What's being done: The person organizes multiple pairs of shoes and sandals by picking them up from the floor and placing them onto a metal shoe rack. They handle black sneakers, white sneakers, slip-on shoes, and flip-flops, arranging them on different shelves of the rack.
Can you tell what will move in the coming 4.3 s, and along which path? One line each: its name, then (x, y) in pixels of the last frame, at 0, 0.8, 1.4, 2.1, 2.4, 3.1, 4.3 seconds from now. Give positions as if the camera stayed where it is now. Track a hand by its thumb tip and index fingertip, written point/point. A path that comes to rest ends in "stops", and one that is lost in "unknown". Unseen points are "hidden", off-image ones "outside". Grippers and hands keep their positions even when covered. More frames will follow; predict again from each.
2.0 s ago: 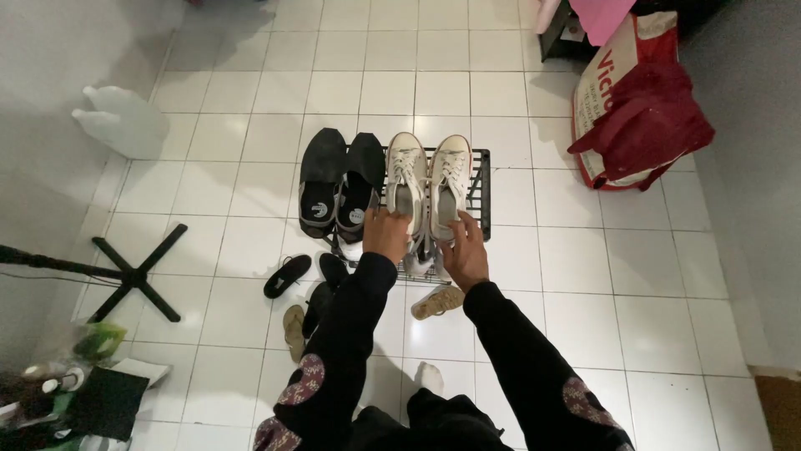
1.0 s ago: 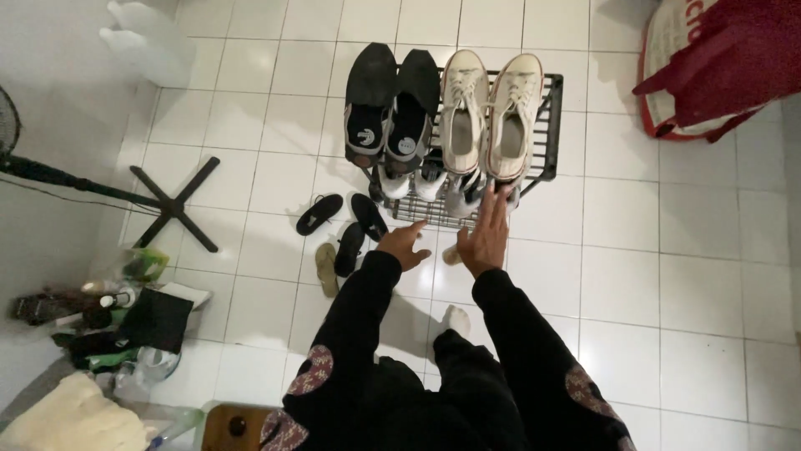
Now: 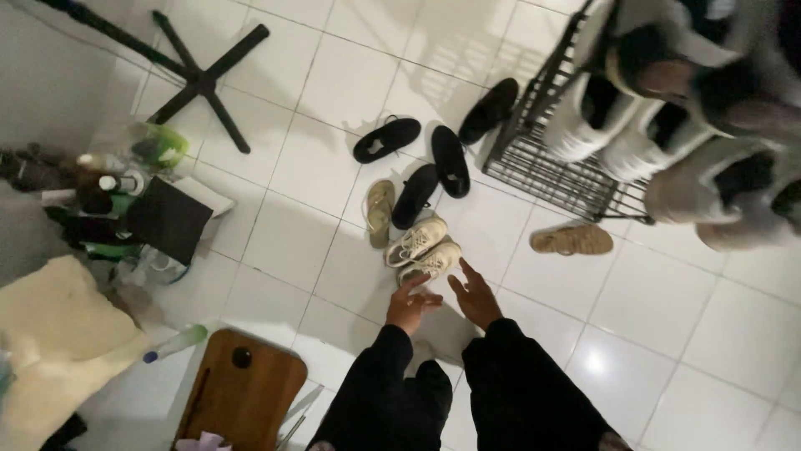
black sneaker with white lettering: (451, 160) (448, 157) (454, 205) (503, 216) (535, 183) (538, 124) (527, 158)
black lace-up sneaker: (414, 195) (419, 195) (407, 213) (464, 218) (483, 214) (485, 207) (535, 239)
left hand: (425, 294)/(430, 274) (408, 240)/(412, 225) (408, 241)/(406, 234) (454, 259)/(455, 256) (472, 257)/(473, 255) (481, 262)/(480, 256) (504, 286)/(513, 283)
right hand: (448, 276)/(459, 259) (453, 205)/(455, 183) (469, 230)/(471, 230) (503, 264)/(503, 273) (530, 226)/(529, 236) (534, 166)/(536, 167) (530, 268)/(532, 268)

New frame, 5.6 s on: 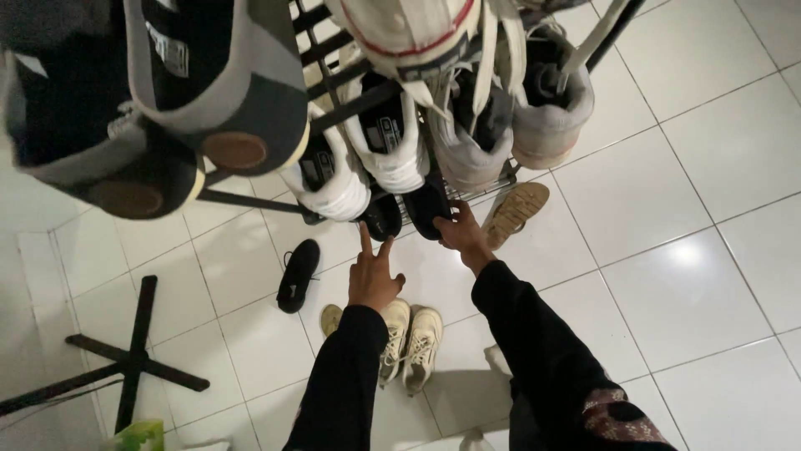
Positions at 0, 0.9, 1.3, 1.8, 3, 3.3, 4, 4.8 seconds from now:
cream sneaker with blue heel stripe: (422, 348) (422, 348) (422, 348) (422, 348) (420, 334) (422, 322) (440, 282) (486, 246)
cream sneaker with blue heel stripe: (393, 336) (393, 336) (393, 336) (393, 336) (384, 343) (374, 358) (412, 323) (447, 309)
left hand: (400, 280)/(391, 241) (415, 278)/(396, 239) (397, 344)/(388, 348) (443, 407)/(438, 393) (390, 379)/(390, 380) (390, 368)/(385, 370) (429, 356)/(427, 356) (462, 342)/(462, 347)
right hand: (434, 220)/(447, 203) (426, 222)/(427, 191) (411, 293)/(406, 256) (421, 371)/(427, 384) (427, 394)/(423, 373) (437, 361)/(421, 330) (470, 340)/(468, 325) (504, 321)/(509, 314)

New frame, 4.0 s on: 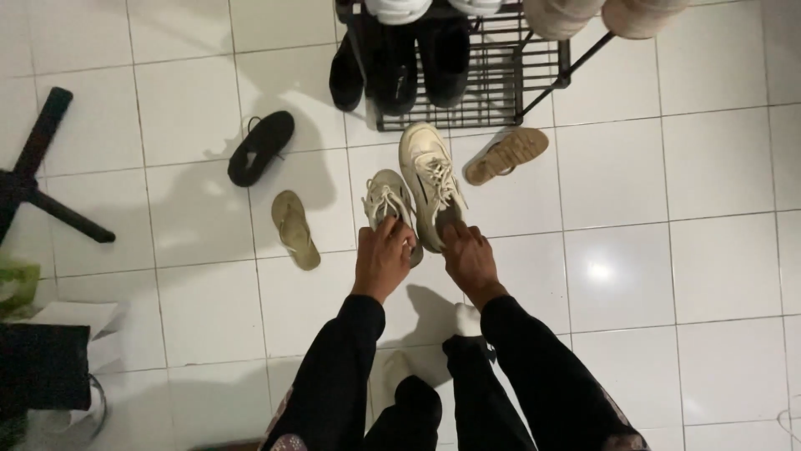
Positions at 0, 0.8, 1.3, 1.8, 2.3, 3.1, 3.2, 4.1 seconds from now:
cream sneaker with blue heel stripe: (431, 184) (494, 157) (516, 117) (490, 105) (480, 81) hidden hidden hidden
cream sneaker with blue heel stripe: (392, 213) (428, 209) (444, 207) (455, 184) (454, 162) (478, 181) (490, 181) (522, 133)
left hand: (406, 244)/(408, 241) (443, 241)/(445, 242) (469, 232)/(464, 235) (479, 206)/(476, 208) (479, 186)/(476, 189) (521, 220)/(515, 224) (531, 225)/(525, 229) (521, 190)/(517, 191)
right hand: (445, 247)/(449, 231) (489, 234)/(499, 226) (506, 191)/(517, 183) (503, 115)/(506, 102) (494, 76)/(495, 86) (509, 174)/(512, 186) (522, 184)/(520, 196) (553, 136)/(557, 98)

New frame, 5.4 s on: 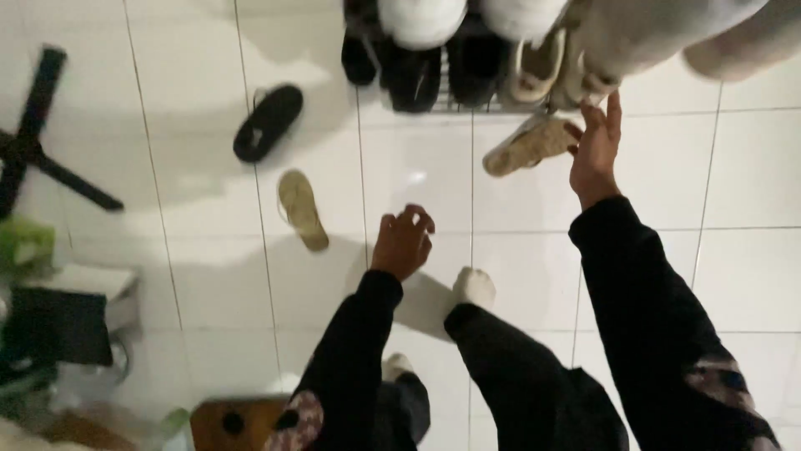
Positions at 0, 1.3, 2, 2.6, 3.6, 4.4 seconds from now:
small black lace-up shoe: (358, 56) (358, 56) (356, 37) (336, 101) (418, 153) (429, 114)
small black lace-up shoe: (268, 123) (268, 123) (271, 123) (303, 140) (346, 138) (354, 143)
left hand: (426, 244)/(426, 237) (286, 202)/(274, 179) (273, 160)/(264, 142) (310, 169)/(307, 154) (337, 159)/(339, 149) (358, 168)/(346, 137)
right hand: (583, 103)/(610, 93) (362, 131)/(352, 94) (353, 98)/(355, 63) (361, 136)/(361, 123) (445, 182)/(447, 171) (436, 138)/(445, 127)

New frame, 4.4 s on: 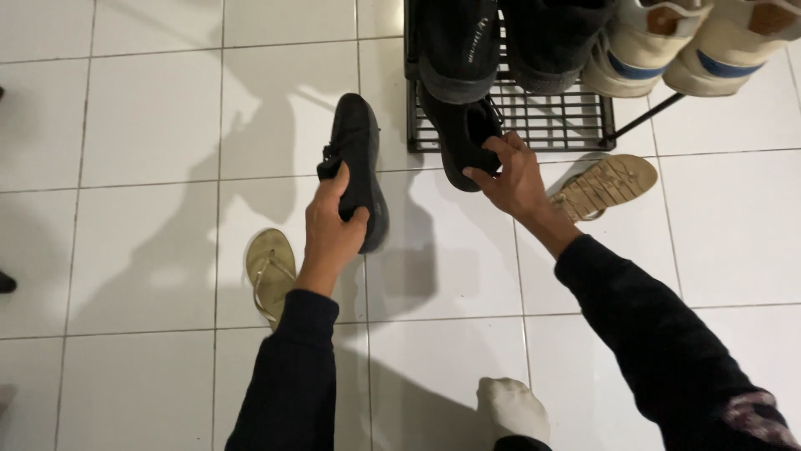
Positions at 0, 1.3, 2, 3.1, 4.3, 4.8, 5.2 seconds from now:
small black lace-up shoe: (461, 135) (426, 118) (442, 129) stops
small black lace-up shoe: (355, 169) (362, 187) (515, 182) (493, 132) stops
olive-tan flip-flop: (272, 276) (272, 276) (272, 276) (272, 276) (276, 273) (349, 251) (422, 229)
left hand: (360, 209)/(344, 163) (354, 215)/(368, 173) (518, 221)/(562, 211) (408, 220)/(414, 204) (313, 285)/(252, 286) (363, 260)/(310, 239) (433, 238)/(385, 209)
right hand: (471, 171)/(484, 155) (423, 147)/(434, 114) (505, 268)/(517, 191) (525, 138)/(533, 142) (541, 202)/(533, 172) (560, 233)/(540, 210) (574, 204)/(585, 176)

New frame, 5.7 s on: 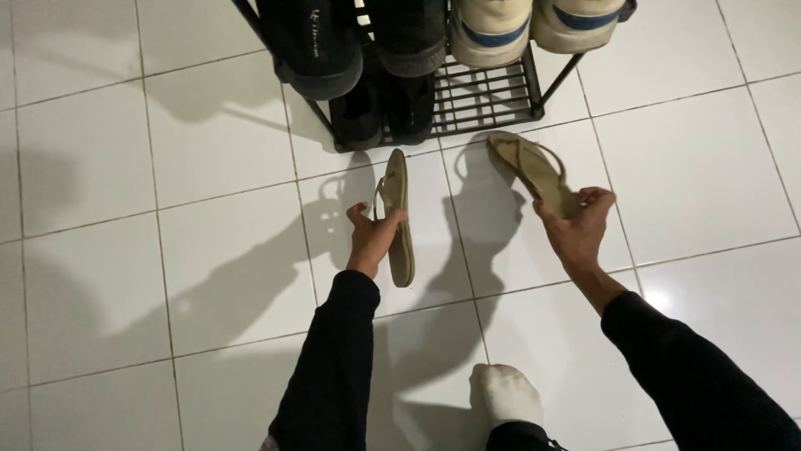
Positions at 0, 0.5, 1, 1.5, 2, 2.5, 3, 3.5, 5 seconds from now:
olive-tan flip-flop: (397, 218) (439, 211) (486, 165) (484, 128) (480, 126) (476, 112) (476, 120) (470, 122) (464, 110)
tan flip-flop: (534, 175) (503, 196) (501, 163) (498, 129) (508, 106) (506, 101) (510, 106) (507, 103) (513, 93)
left hand: (406, 211)/(365, 206) (450, 205)/(416, 192) (505, 175)/(458, 166) (507, 133)/(485, 137) (497, 106)/(456, 108) (480, 118)/(458, 114) (477, 133)/(458, 117) (471, 134)/(455, 117) (475, 157)/(452, 115)
right hand: (539, 204)/(588, 192) (492, 237)/(498, 217) (487, 215)/(499, 179) (489, 150)/(497, 120) (493, 125)/(510, 91) (490, 120)/(509, 85) (494, 120)/(514, 118) (489, 121)/(504, 96) (495, 139)/(506, 104)

